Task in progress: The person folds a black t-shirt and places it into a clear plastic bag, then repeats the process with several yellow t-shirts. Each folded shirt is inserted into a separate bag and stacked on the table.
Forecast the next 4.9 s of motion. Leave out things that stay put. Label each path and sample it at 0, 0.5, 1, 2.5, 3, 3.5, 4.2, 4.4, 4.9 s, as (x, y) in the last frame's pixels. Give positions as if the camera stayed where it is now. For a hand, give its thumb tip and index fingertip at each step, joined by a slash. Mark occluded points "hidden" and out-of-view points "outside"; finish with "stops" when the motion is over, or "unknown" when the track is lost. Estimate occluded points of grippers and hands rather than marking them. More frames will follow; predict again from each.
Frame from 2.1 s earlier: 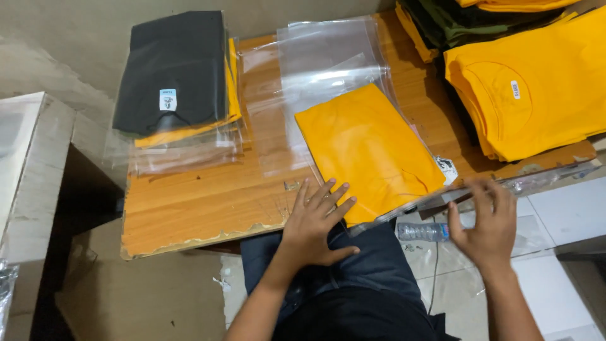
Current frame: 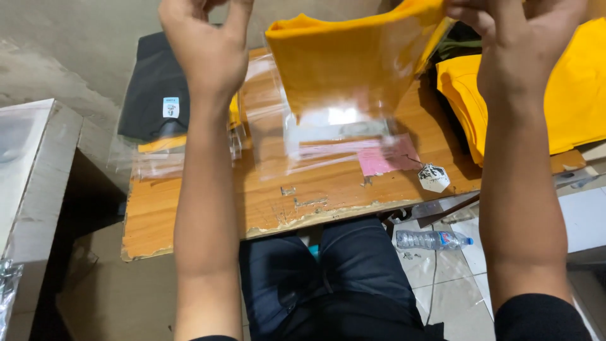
yellow t-shirt in clear plastic bag: (352, 66) (346, 173) (345, 177) (175, 70) stops
yellow t-shirt with rectangular size sticker: (563, 90) (563, 90) (563, 90) (563, 90) (563, 90) (539, 98) (526, 95) (520, 93) (441, 120)
clear plastic bag: (284, 118) (284, 118) (284, 118) (284, 118) (301, 115) (326, 118) (346, 114) (306, 106) (306, 106)
right hand: outside (426, 232)/(421, 226) (402, 196)/(389, 192) (294, 86)/(289, 67) unknown

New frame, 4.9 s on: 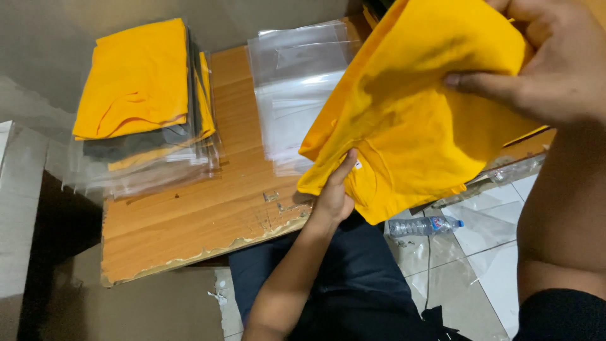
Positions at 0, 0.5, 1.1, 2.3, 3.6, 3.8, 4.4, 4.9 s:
yellow t-shirt with rectangular size sticker: (417, 114) (334, 147) (334, 144) (341, 147) (333, 131) (334, 142) (325, 186) (355, 202)
left hand: (356, 153)/(356, 136) (327, 199)/(322, 180) (284, 171)/(278, 173) (297, 170)/(292, 169) (337, 159)/(335, 142) (333, 157)/(331, 143) (281, 120)/(297, 114) (350, 133)/(342, 133)
right hand: (444, 81)/(462, 23) (338, 77)/(337, 42) (376, 174)/(387, 177) (382, 168)/(389, 170) (333, 173)/(340, 130) (348, 178)/(348, 129) (380, 241)/(369, 191) (358, 208)/(357, 148)

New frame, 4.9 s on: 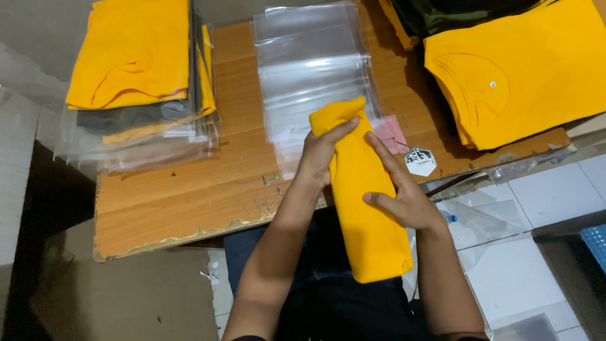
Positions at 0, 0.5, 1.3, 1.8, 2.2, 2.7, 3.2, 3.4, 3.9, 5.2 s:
yellow t-shirt with rectangular size sticker: (362, 189) (407, 186) (411, 225) (392, 209) (365, 199) (345, 178) (348, 149) (342, 144) (345, 120) (350, 133)
clear plastic bag: (314, 95) (314, 95) (331, 106) (336, 104) (342, 110) (349, 113) (338, 110) (340, 120) (352, 131) (350, 139)
left hand: (359, 118)/(350, 118) (345, 145)/(330, 111) (331, 134)/(320, 111) (323, 129)/(319, 97) (356, 144)/(361, 122) (331, 127)/(277, 114) (330, 148)/(296, 124) (346, 169)/(324, 129) (348, 202)/(327, 157) (299, 123)/(308, 139)
right hand: (364, 196)/(367, 135) (419, 180)/(414, 117) (427, 216)/(407, 153) (405, 200)/(384, 138) (377, 184)/(371, 132) (356, 167)/(354, 110) (349, 145)/(346, 87) (357, 133)/(357, 80) (357, 112)/(351, 60) (357, 123)/(342, 77)

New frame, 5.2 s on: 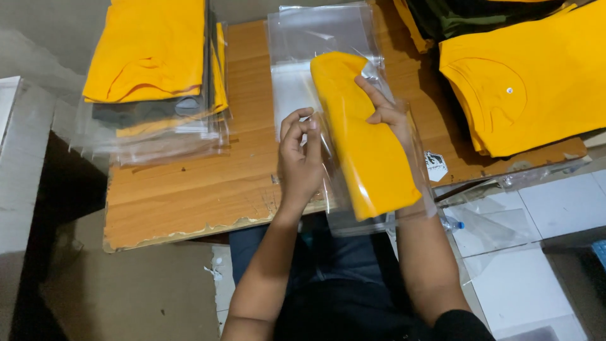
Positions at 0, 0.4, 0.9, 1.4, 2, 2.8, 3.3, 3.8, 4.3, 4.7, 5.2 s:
yellow t-shirt with rectangular size sticker: (363, 135) (354, 142) (338, 146) (328, 149) (336, 146) (343, 146) (332, 147) (332, 146) (329, 134) (325, 125) (322, 123)
clear plastic bag: (367, 142) (359, 135) (338, 130) (335, 129) (334, 133) (339, 134) (330, 135) (329, 134) (328, 128) (323, 123) (321, 124)
left hand: (313, 123)/(320, 140) (315, 113)/(322, 130) (293, 124)/(302, 135) (288, 126)/(296, 137) (279, 127)/(270, 122) (286, 134)/(272, 123) (286, 131)/(268, 124) (287, 135)/(266, 123) (298, 135)/(263, 120) (298, 139)/(259, 119) (292, 134)/(257, 105)
right hand: (370, 126)/(356, 79) (352, 129)/(345, 81) (328, 131)/(323, 88) (317, 131)/(334, 103) (326, 180)/(326, 159) (293, 129)/(300, 104) (284, 129)/(290, 102) (294, 106)/(323, 76) (294, 149)/(313, 119) (297, 145)/(310, 116) (357, 231)/(372, 184)

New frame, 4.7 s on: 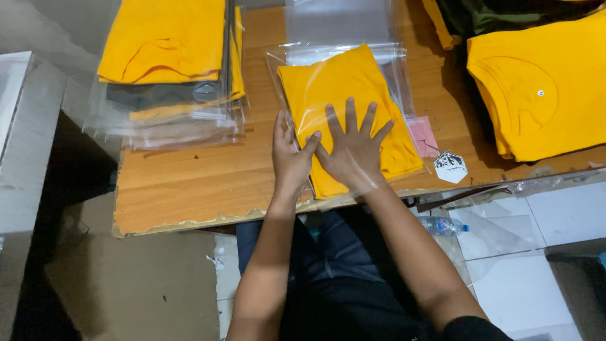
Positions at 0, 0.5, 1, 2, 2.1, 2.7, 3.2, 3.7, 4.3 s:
yellow t-shirt with rectangular size sticker: (347, 121) (343, 119) (353, 120) (329, 132) (329, 134) (335, 132) (335, 124) (331, 142) (325, 160)
clear plastic bag: (345, 119) (342, 120) (350, 118) (329, 129) (329, 131) (335, 129) (335, 120) (331, 141) (325, 160)
left hand: (320, 134)/(279, 112) (311, 129)/(277, 97) (342, 93)/(318, 58) (332, 127)/(324, 82) (333, 129)/(323, 83) (317, 109)/(302, 77) (271, 161)/(286, 146) (271, 219)/(277, 194) (267, 233)/(276, 223)
right hand: (317, 141)/(330, 111) (375, 232)/(392, 185) (412, 60)/(406, 60) (373, 40)/(378, 34) (374, 41)/(379, 34) (380, 45)/(386, 27) (395, 158)/(392, 148) (399, 210)/(393, 189) (398, 208)/(394, 198)

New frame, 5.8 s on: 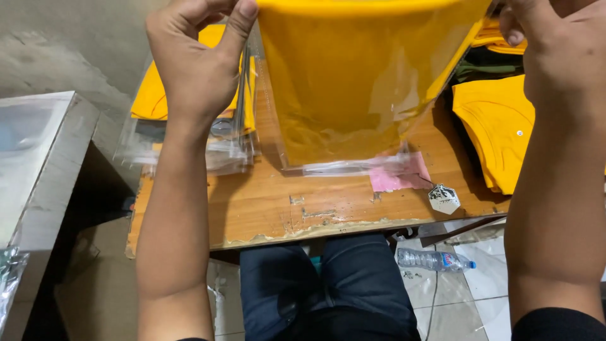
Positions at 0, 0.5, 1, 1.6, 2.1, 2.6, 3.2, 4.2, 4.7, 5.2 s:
yellow t-shirt with rectangular size sticker: (355, 76) (358, 55) (347, 167) (346, 171) (262, 91) (193, 71) stops
clear plastic bag: (355, 83) (358, 64) (346, 181) (346, 185) (263, 108) (192, 85) stops
yellow t-shirt with round size sticker: (500, 131) (500, 131) (500, 131) (500, 131) (500, 131) (500, 131) (500, 131) (541, 132) (547, 123) (530, 124)
left hand: outside outside/(251, 4) (282, 225)/(294, 224) (317, 198)/(315, 177) (225, 138)/(213, 98) (148, 93)/(104, 63) (222, 94)/(184, 62) (356, 190)/(356, 178) (355, 187)/(356, 177) (433, 161)/(432, 156)
right hand: outside/(518, 15) outside (424, 234)/(414, 231) (393, 191)/(386, 185) (313, 119)/(312, 97) (241, 85)/(259, 63) (462, 157)/(458, 151) (564, 118)/outside outside (539, 82)/(560, 38)

